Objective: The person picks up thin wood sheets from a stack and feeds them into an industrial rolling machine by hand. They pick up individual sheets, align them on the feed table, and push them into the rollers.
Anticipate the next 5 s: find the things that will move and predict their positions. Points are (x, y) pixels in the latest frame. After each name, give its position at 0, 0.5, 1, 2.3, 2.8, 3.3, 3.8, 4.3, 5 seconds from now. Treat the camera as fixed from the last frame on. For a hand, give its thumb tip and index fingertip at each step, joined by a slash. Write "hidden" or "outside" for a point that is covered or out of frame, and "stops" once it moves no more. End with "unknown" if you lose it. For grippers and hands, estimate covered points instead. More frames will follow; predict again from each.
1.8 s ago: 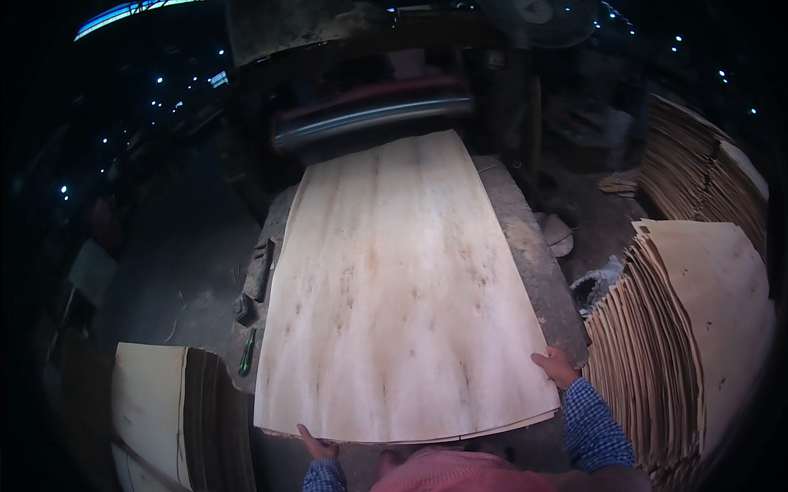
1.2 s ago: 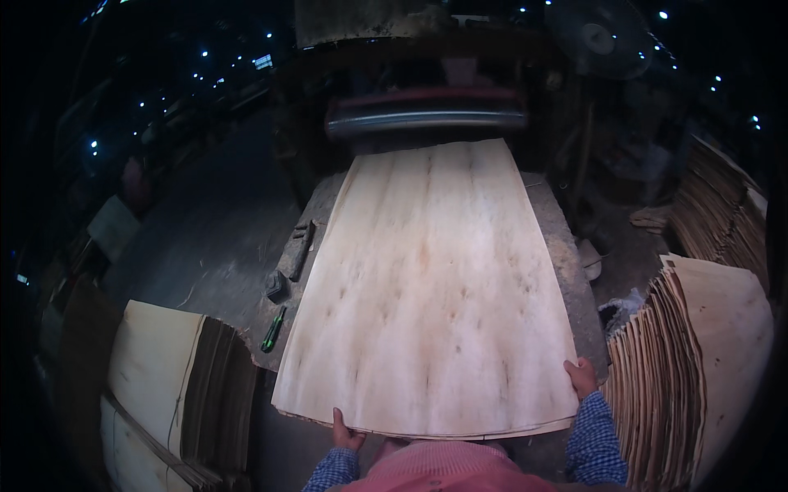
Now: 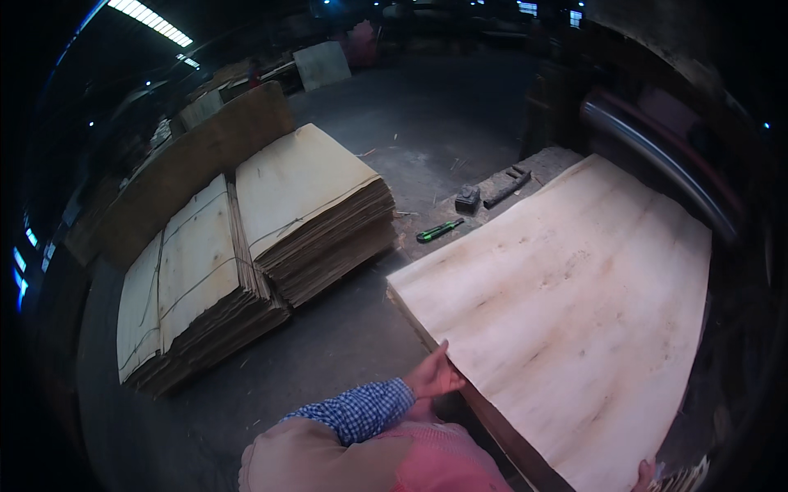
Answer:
pale veneer sheet with small dark specks: (579, 295) (568, 305) (604, 289) (554, 164) (602, 205) (631, 172) (631, 172) (631, 172) hidden
veneer sheet with orange and grey blotches: hidden hidden hidden hidden (540, 262) (540, 262) (539, 263) (545, 254) (591, 236)
left hand: (455, 352)/(473, 361) (464, 349)/(472, 356) (440, 343)/(451, 348) (444, 354)/(452, 367) (398, 332)/(403, 338) (399, 338)/(403, 343) (421, 312)/(433, 312) (398, 325)/(412, 324) (389, 338)/(395, 342)
right hand: (635, 471)/(642, 459) (599, 463)/(615, 461) (546, 408)/(567, 396) (502, 447)/(529, 413) (601, 330)/(609, 303) (575, 334)/(585, 325) (469, 434)/(505, 413) (466, 450)/(496, 423) (609, 338)/(616, 310)

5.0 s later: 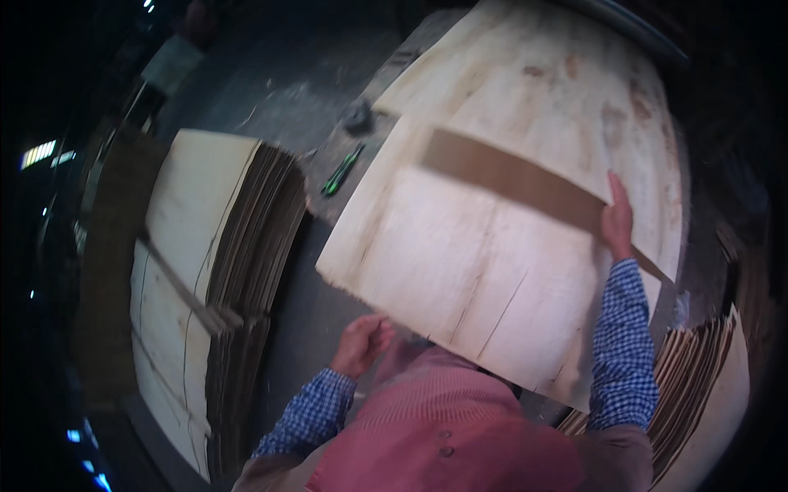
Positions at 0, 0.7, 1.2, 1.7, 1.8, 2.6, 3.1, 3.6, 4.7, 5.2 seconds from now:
veneer sheet with orange and grey blotches: (554, 98) (585, 75) (585, 75) hidden hidden hidden hidden hidden hidden hidden
plain pale veneer sheet with split end: (480, 264) (485, 208) (532, 182) (575, 142) (591, 119) (549, 81) (620, 10) (620, 10) hidden hidden
pale greyish veneer sheet with long cracks: hidden hidden hidden hidden hidden (486, 230) (522, 188) (544, 184) (555, 108) (594, 90)
grey-streaked veneer sheet with notched end: hidden hidden hidden hidden hidden hidden hidden hidden (492, 239) (518, 196)
left hand: (373, 319)/(383, 319) (367, 293)/(388, 294) (368, 288)/(384, 273) (374, 275)/(388, 266) (382, 240)/(401, 234) (371, 315)/(380, 313) (377, 291)/(392, 288) (371, 312)/(387, 309) (376, 318)/(384, 318) (376, 271)/(392, 261)
right hand: (612, 207)/(609, 173) (519, 319)/(532, 292) (537, 383)/(553, 347) (549, 374)/(563, 336) (567, 345)/(580, 303) (569, 184)/(578, 168) (481, 376)/(507, 346) (523, 398)/(536, 366) (577, 209)/(584, 194) (516, 376)/(543, 340)

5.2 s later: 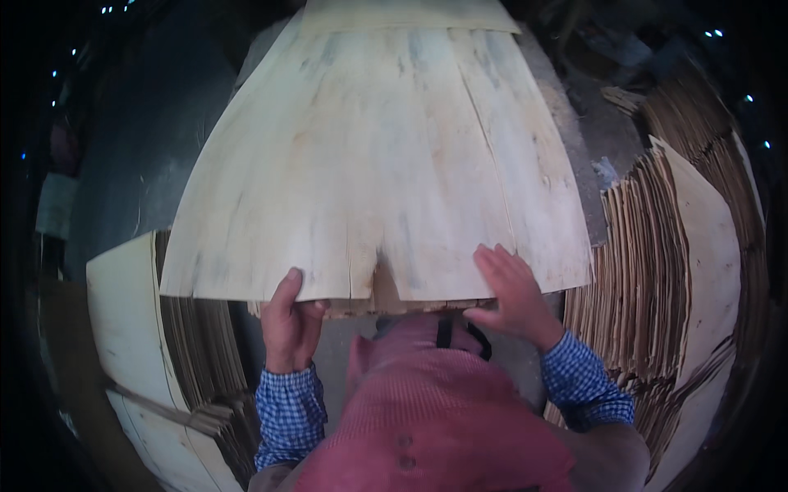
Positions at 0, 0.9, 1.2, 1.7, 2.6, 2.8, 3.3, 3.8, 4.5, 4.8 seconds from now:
grey-streaked veneer sheet with notched end: (388, 141) (401, 61) (393, 51) (394, 45) (394, 45) (394, 45) hidden hidden hidden hidden
split veneer sheet with grey stripes and tiny knots: (369, 309) (369, 309) (369, 309) (369, 309) (393, 154) (392, 130) (399, 65) (437, 78) (416, 70) (430, 61)
left hand: (292, 269)/(302, 254) (308, 241)/(319, 228) (305, 304)/(316, 300) (322, 320)/(328, 316) (311, 307)/(323, 310) (304, 295)/(318, 292) (293, 266)/(304, 252) (295, 264)/(309, 256) (294, 264)/(310, 255) (298, 270)/(311, 261)
right hand: (480, 297)/(482, 252) (507, 219)/(492, 182) (460, 140)/(447, 113) (438, 151)/(437, 136) (453, 281)/(475, 257) (464, 264)/(461, 260) (480, 219)/(477, 214) (529, 192)/(547, 178) (537, 180)/(526, 181) (561, 179)/(558, 186)

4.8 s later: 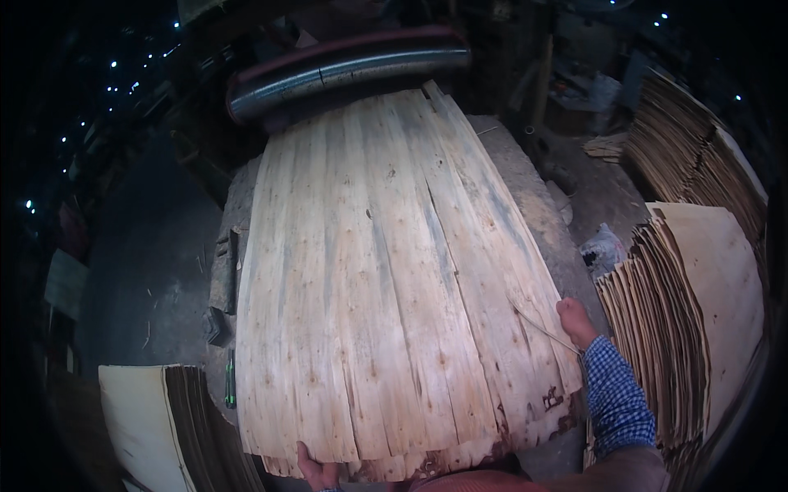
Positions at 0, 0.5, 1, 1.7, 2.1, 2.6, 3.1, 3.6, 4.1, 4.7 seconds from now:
split veneer sheet with grey stripes and tiny knots: (388, 264) (394, 207) (414, 162) (338, 137) (338, 137) hidden hidden hidden hidden hidden
veneer sheet with dark streaky knotted end: (431, 462) (431, 462) (431, 462) (400, 316) (384, 342) (375, 371) (385, 427) (393, 452) stops
veneer sheet with scattered dark bark marks: hidden hidden hidden hidden hidden outside outside outside outside (419, 436)
left hand: (303, 441)/(315, 429) (314, 361)/(306, 353) (295, 301)/(307, 300) (344, 462)/(358, 462) (344, 472)/(358, 460) (364, 472)/(372, 461) outside outside outside outside
right hand: (557, 306)/(556, 313) (524, 232)/(528, 236) (499, 236)/(505, 214) (569, 355)/(570, 348) (594, 341)/(588, 339) (461, 473)/(458, 441) (427, 419)/(413, 401) (456, 432)/(449, 420) outside outside

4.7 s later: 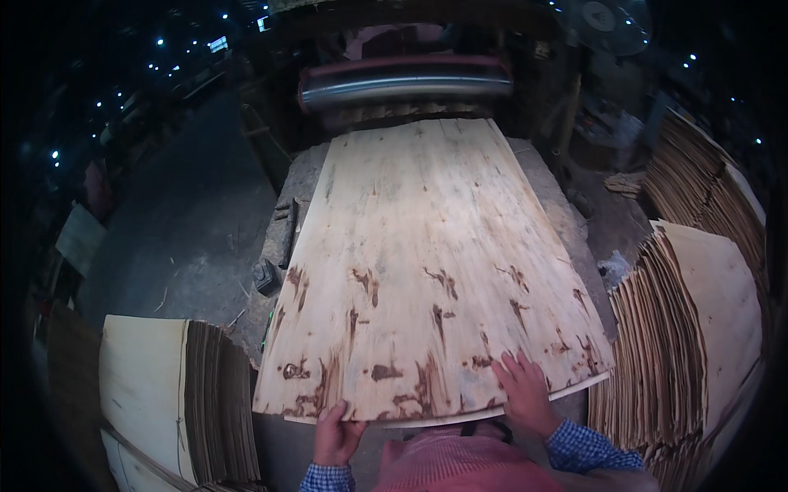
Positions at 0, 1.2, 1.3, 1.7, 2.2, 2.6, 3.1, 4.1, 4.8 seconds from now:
veneer sheet with two oval orange stains: hidden outside outside hidden outside outside (401, 457) (406, 450) hidden
tan veneer sheet with brown knots: hidden hidden hidden hidden hidden outside outside outside (421, 453)
left hand: (340, 406)/(352, 395) outside outside outside outside outside outside outside outside
right hand: (511, 397)/(499, 363) (470, 488)/(474, 473) outside outside outside (462, 487)/(456, 480) (439, 438)/(439, 429) outside (452, 470)/(446, 461)

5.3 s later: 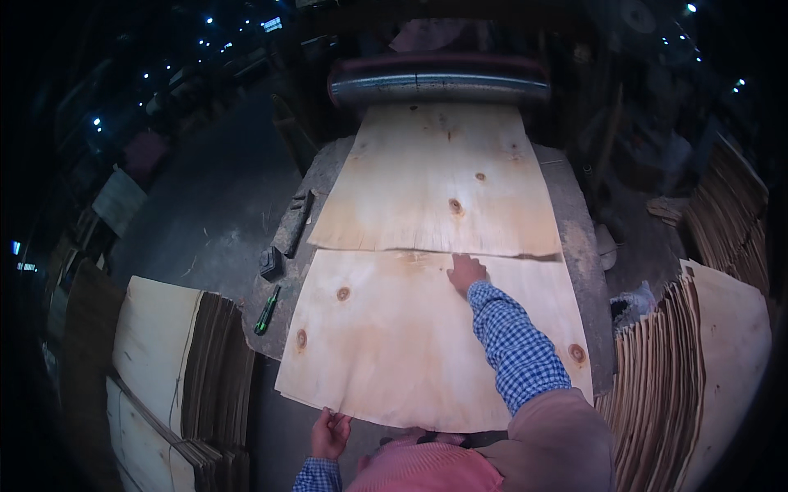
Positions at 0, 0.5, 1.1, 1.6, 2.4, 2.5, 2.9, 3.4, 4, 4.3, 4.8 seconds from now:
tan veneer sheet with brown knots: (440, 172) (365, 162) (365, 162) hidden hidden hidden hidden hidden hidden hidden hidden
tan veneer sheet with round edge knots: (425, 326) (415, 293) (383, 299) (402, 250) (415, 202) (415, 202) (415, 202) (415, 202) hidden hidden hidden
whitish veneer sheet with small dark knots: hidden hidden hidden (406, 388) (406, 388) (416, 317) (373, 316) (409, 291) (432, 213) (440, 190) (431, 164)
whitish veneer sheet with small dark knots: hidden hidden hidden hidden hidden hidden (415, 389) (415, 389) (415, 389) (415, 389) (433, 299)
left hand: (322, 410)/(331, 415) (334, 381)/(343, 381) (321, 409)/(332, 413) (309, 421)/(319, 420) (336, 412)/(345, 413) (336, 410)/(346, 412) (320, 375)/(330, 374) (324, 419)/(335, 421) (349, 412)/(358, 417) (346, 412)/(356, 417) (357, 386)/(367, 393)
right hand: (451, 276)/(456, 262) (441, 430)/(449, 400) (449, 451)/(442, 424) (463, 336)/(457, 311) (450, 351)/(455, 328) (451, 394)/(456, 368) (468, 415)/(463, 381) (455, 451)/(447, 423) (460, 326)/(453, 303) (454, 288)/(455, 269) (444, 369)/(460, 346)

